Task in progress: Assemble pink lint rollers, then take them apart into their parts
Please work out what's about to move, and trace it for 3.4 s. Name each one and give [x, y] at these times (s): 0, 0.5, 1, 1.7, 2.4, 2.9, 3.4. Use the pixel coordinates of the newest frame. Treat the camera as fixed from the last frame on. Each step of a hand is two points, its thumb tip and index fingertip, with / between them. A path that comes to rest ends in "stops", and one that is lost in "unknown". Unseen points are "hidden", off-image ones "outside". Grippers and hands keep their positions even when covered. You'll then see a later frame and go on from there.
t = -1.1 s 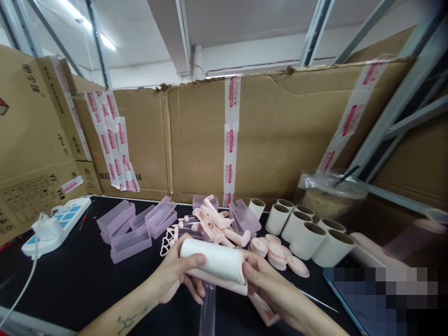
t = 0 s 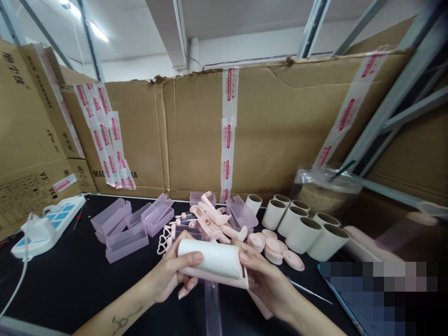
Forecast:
white lint roll with pink end caps: [209, 259] [211, 259] [213, 263] [210, 262] [208, 265] [205, 253] [209, 242]
pink lint roller frame with translucent purple handle: [213, 278] [215, 280] [217, 285] [214, 284] [212, 287] [207, 275] [207, 260]
left hand: [199, 252]/[192, 251] [201, 254]/[193, 253] [201, 255]/[195, 255] [205, 256]/[197, 257] [203, 257]/[194, 256] [202, 252]/[191, 250] [190, 235]/[191, 231]
right hand: [236, 254]/[234, 258] [236, 254]/[241, 261] [239, 257]/[244, 264] [236, 258]/[247, 267] [234, 259]/[251, 276] [227, 270]/[219, 238] [230, 252]/[222, 230]

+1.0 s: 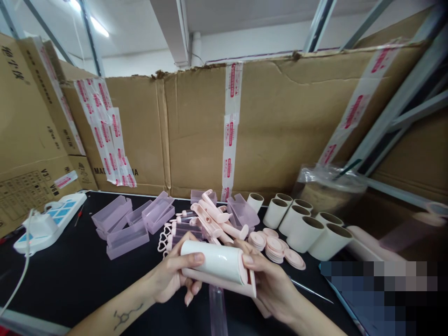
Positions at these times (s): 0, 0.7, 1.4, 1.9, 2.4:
white lint roll with pink end caps: [214, 261] [210, 260] [209, 263] [206, 251] [209, 240]
pink lint roller frame with translucent purple handle: [218, 283] [215, 282] [213, 285] [207, 273] [208, 258]
left hand: [201, 253]/[196, 253] [205, 255]/[197, 255] [204, 256]/[194, 254] [203, 250]/[191, 248] [191, 233]/[192, 229]
right hand: [240, 255]/[246, 263] [237, 257]/[248, 266] [235, 258]/[252, 274] [228, 268]/[220, 236] [231, 250]/[223, 229]

